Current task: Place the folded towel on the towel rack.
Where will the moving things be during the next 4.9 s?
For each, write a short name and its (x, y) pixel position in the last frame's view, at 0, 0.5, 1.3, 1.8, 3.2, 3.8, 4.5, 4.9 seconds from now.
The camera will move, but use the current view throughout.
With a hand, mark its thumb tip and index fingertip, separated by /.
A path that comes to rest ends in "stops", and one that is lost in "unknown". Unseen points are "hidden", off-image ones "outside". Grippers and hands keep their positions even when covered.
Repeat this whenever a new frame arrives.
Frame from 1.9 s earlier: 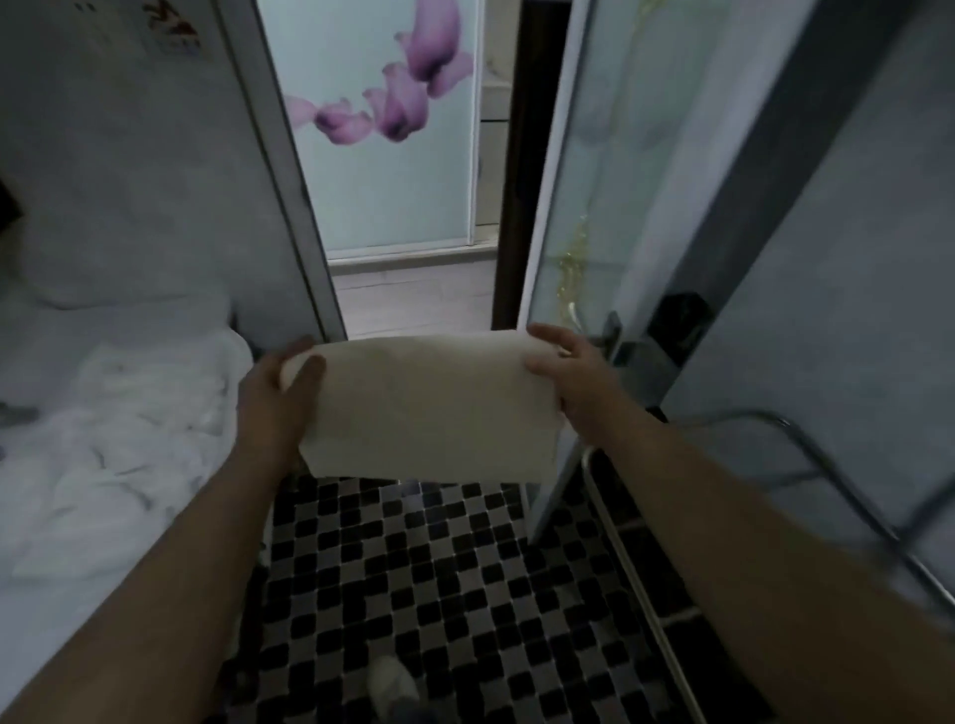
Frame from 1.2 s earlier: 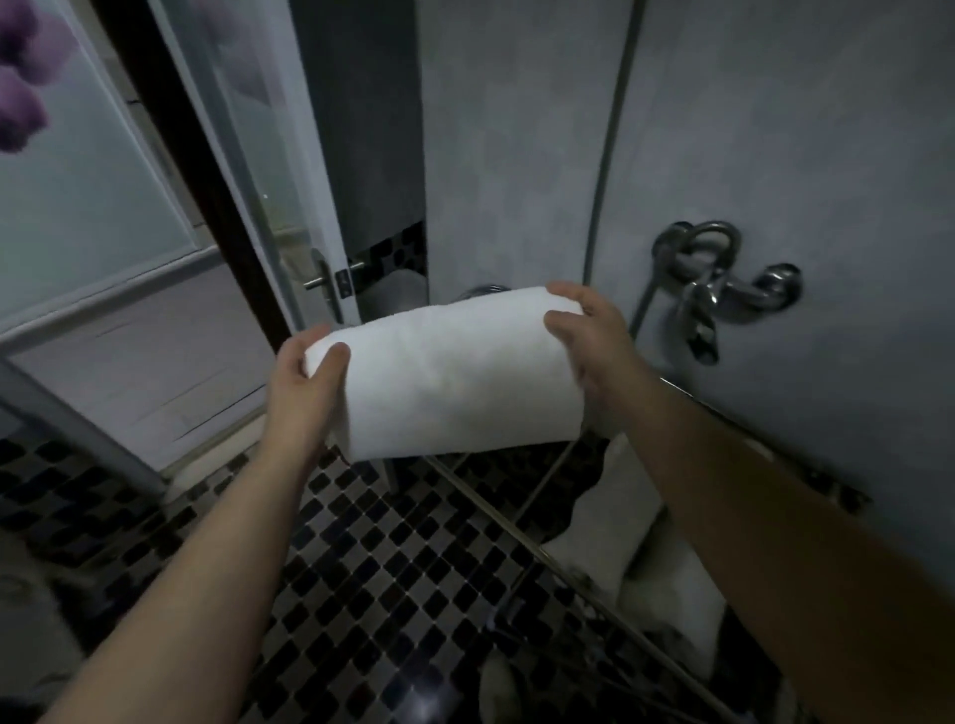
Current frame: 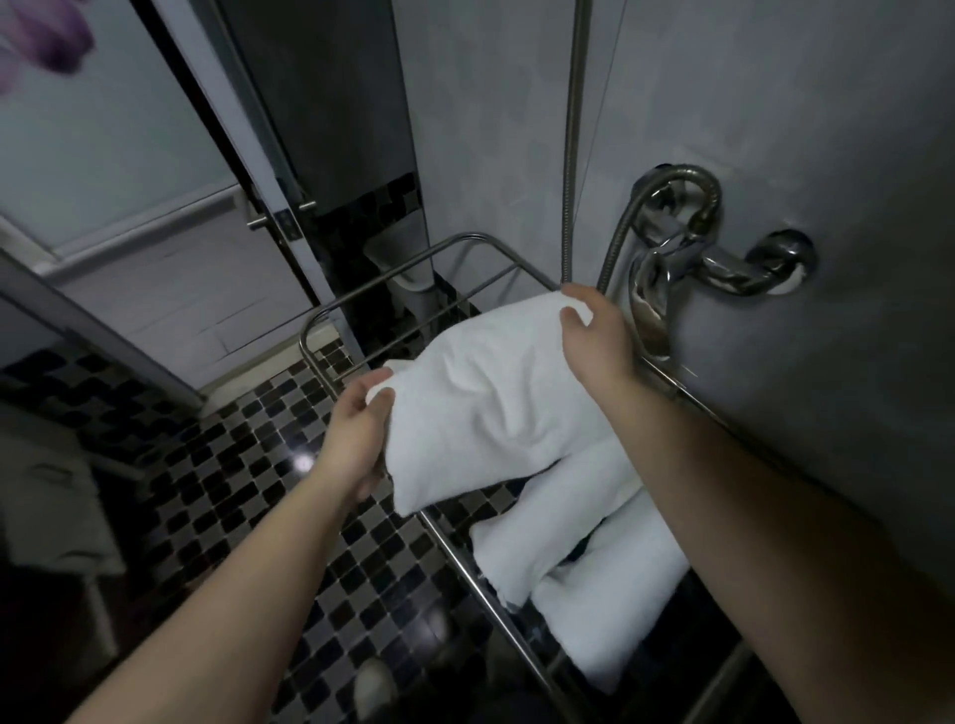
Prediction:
white folded towel: (489, 396) (504, 371) (505, 403) (511, 427) (515, 420) (509, 420) (519, 420) (521, 415)
left hand: (385, 388)/(391, 374) (419, 391)/(415, 367) (432, 430)/(429, 398) (452, 461)/(434, 427) (436, 458)/(437, 444) (441, 445)/(434, 434) (467, 471)/(458, 448) (468, 479)/(457, 449)
right hand: (568, 307)/(562, 285) (583, 295)/(577, 262) (579, 327)/(557, 306) (585, 400)/(574, 343) (589, 391)/(588, 356) (582, 396)/(553, 357) (561, 395)/(544, 382) (588, 383)/(568, 364)

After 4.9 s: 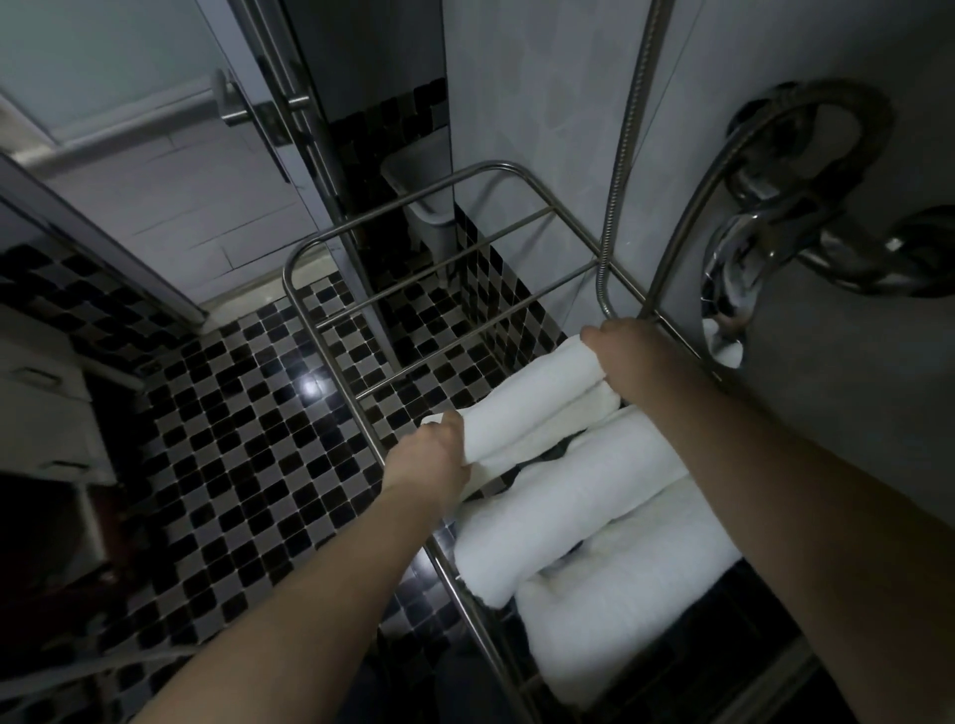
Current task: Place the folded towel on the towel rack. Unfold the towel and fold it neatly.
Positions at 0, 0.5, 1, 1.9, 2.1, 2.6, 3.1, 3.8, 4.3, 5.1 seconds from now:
white folded towel: (530, 409) (457, 461) (340, 399) hidden hidden hidden hidden hidden hidden hidden
left hand: (459, 460)/(451, 424) (437, 440)/(421, 388) outside outside outside outside outside outside outside outside
right hand: (616, 367)/(595, 340) (439, 396)/(458, 341) (44, 331)/(71, 280) outside outside outside outside outside outside outside

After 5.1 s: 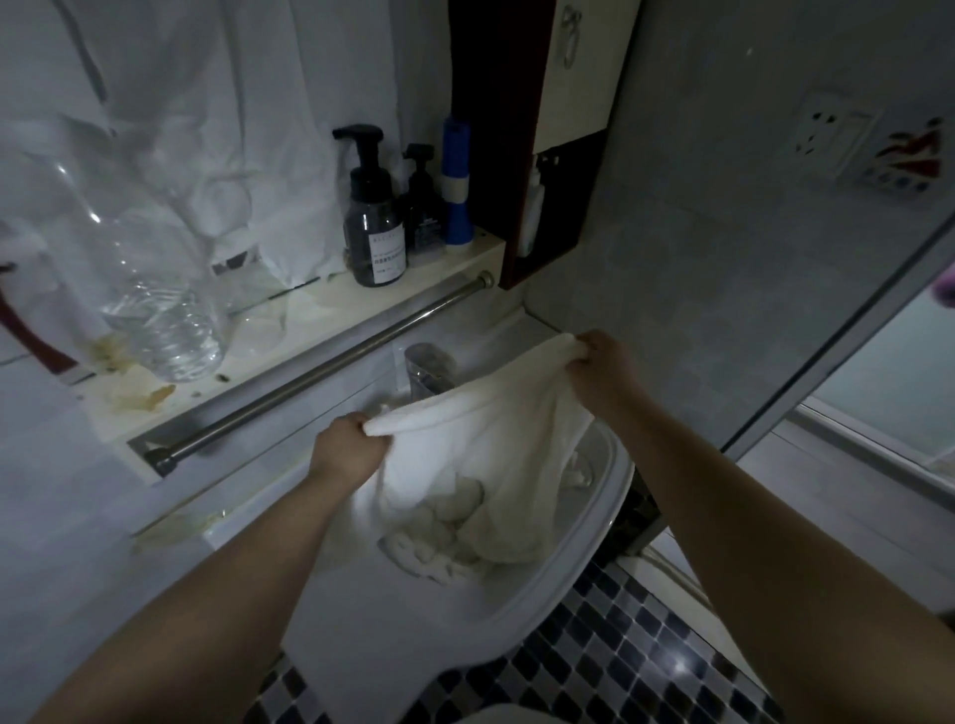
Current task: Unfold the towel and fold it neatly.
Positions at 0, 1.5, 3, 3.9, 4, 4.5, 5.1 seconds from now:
white loose towel: (485, 440) (510, 437) (494, 427) (507, 430) (511, 427) (532, 485) (512, 443)
left hand: (391, 426)/(382, 438) (470, 482)/(463, 460) (365, 408)/(371, 402) (419, 427)/(420, 446) (433, 406)/(435, 432) (490, 473)/(486, 459) (462, 378)/(450, 401)
right hand: (572, 359)/(563, 342) (531, 336)/(522, 355) (541, 348)/(531, 337) (553, 326)/(546, 325) (559, 343)/(558, 340) (512, 417)/(509, 409) (545, 375)/(553, 318)

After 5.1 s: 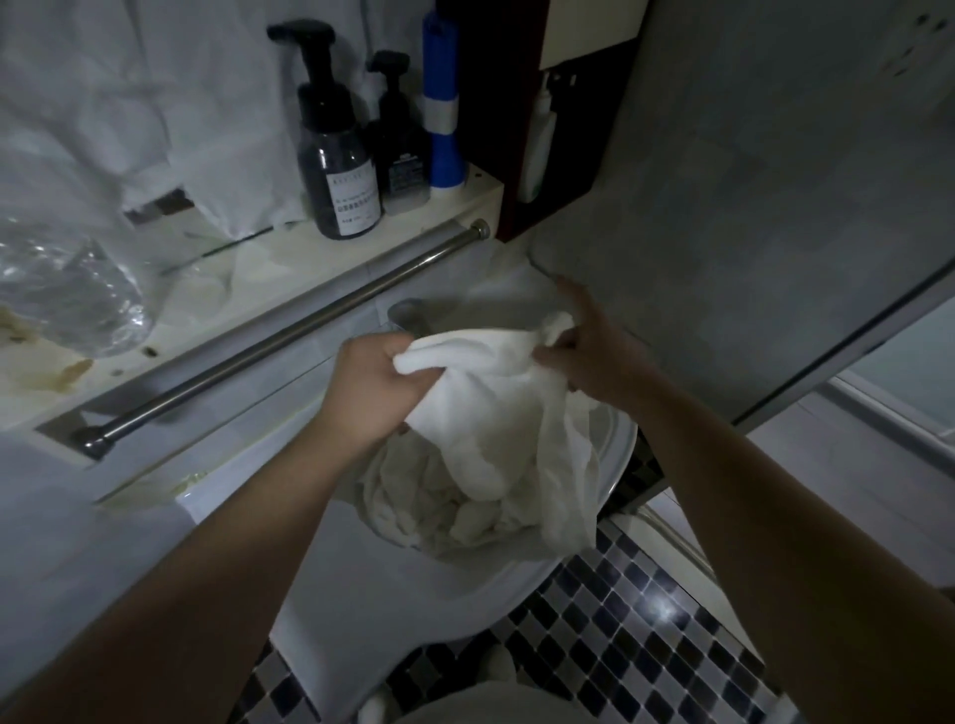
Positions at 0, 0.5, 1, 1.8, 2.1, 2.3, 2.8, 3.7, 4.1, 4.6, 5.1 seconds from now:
white loose towel: (500, 418) (512, 398) (504, 428) (503, 466) (510, 468) (504, 466) (507, 470) (511, 420) (464, 365) (478, 337) (490, 343)
left hand: (437, 355)/(423, 379) (393, 473)/(386, 455) (415, 375)/(425, 386) (492, 415)/(498, 387) (500, 394)/(495, 392) (487, 383)/(488, 397) (487, 384)/(485, 399) (492, 244)/(466, 293) (370, 174)/(372, 227) (340, 316)/(314, 367) (285, 408)/(285, 433)
right hand: (537, 351)/(551, 282) (590, 286)/(569, 271) (499, 361)/(496, 343) (499, 403)/(495, 384) (497, 393)/(497, 376) (502, 395)/(496, 383) (517, 399)/(502, 383) (528, 206)/(515, 186) (466, 6)/outside outside (653, 80)/(631, 90)

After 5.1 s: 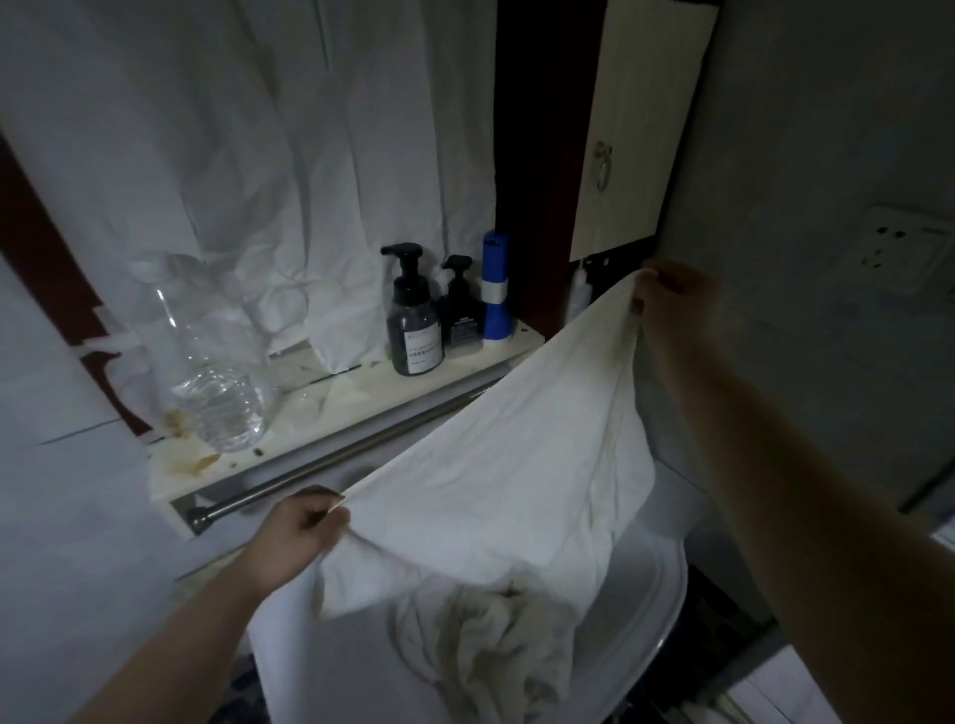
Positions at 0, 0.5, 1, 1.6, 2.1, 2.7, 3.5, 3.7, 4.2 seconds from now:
white loose towel: (515, 470) (485, 546) (505, 515) (496, 510) (514, 535) (507, 527) (541, 511) (543, 514) (549, 505)
left hand: (343, 511)/(339, 533) (428, 454)/(437, 477) (404, 519)/(376, 533) (422, 424)/(416, 416) (499, 434)/(496, 415) (478, 453)/(497, 430) (465, 470)/(467, 491) (466, 487)/(470, 494) (434, 462)/(441, 450)
right hand: (644, 280)/(627, 286) (466, 494)/(438, 433) (502, 426)/(501, 417) (525, 403)/(522, 401) (524, 420)/(522, 424) (541, 431)/(530, 417) (655, 404)/(655, 386) (645, 399)/(645, 380) (671, 404)/(671, 386)

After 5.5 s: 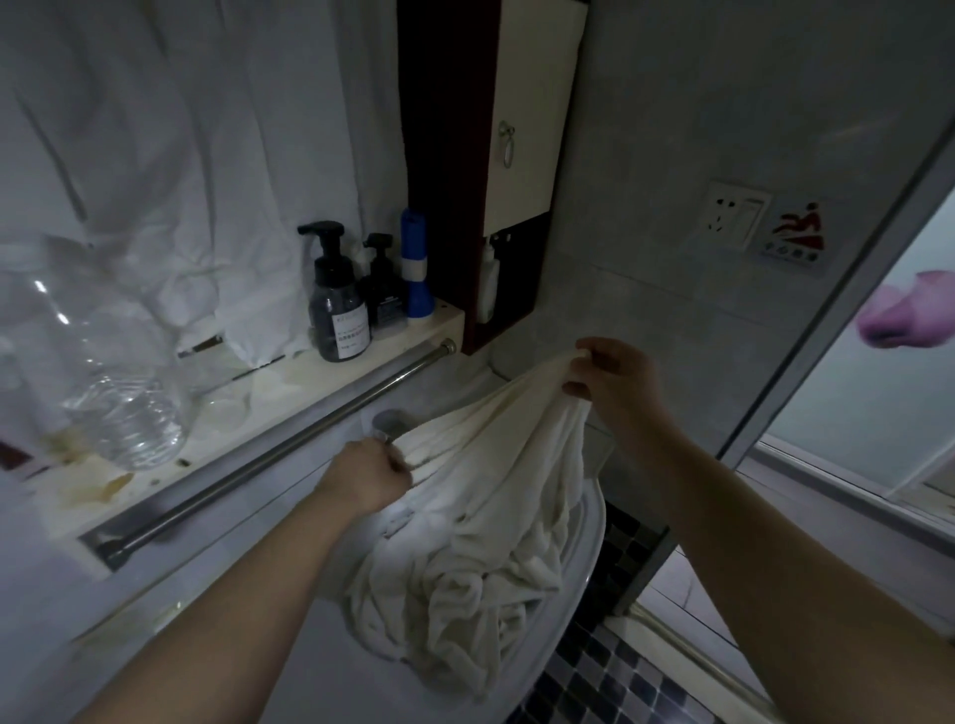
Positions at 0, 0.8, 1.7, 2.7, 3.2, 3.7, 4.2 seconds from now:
white loose towel: (495, 470) (498, 470) (503, 462) (504, 456) (507, 455) (498, 388) (471, 265)
left hand: (403, 470)/(399, 473) (400, 466)/(380, 485) (423, 482)/(417, 486) (411, 481)/(395, 474) (418, 461)/(403, 464) (376, 261)/(372, 233) outside
right hand: (573, 359)/(574, 344) (577, 362)/(575, 348) (575, 358)/(576, 339) (575, 351)/(576, 335) (602, 345)/(601, 333) (635, 219)/(638, 204) outside

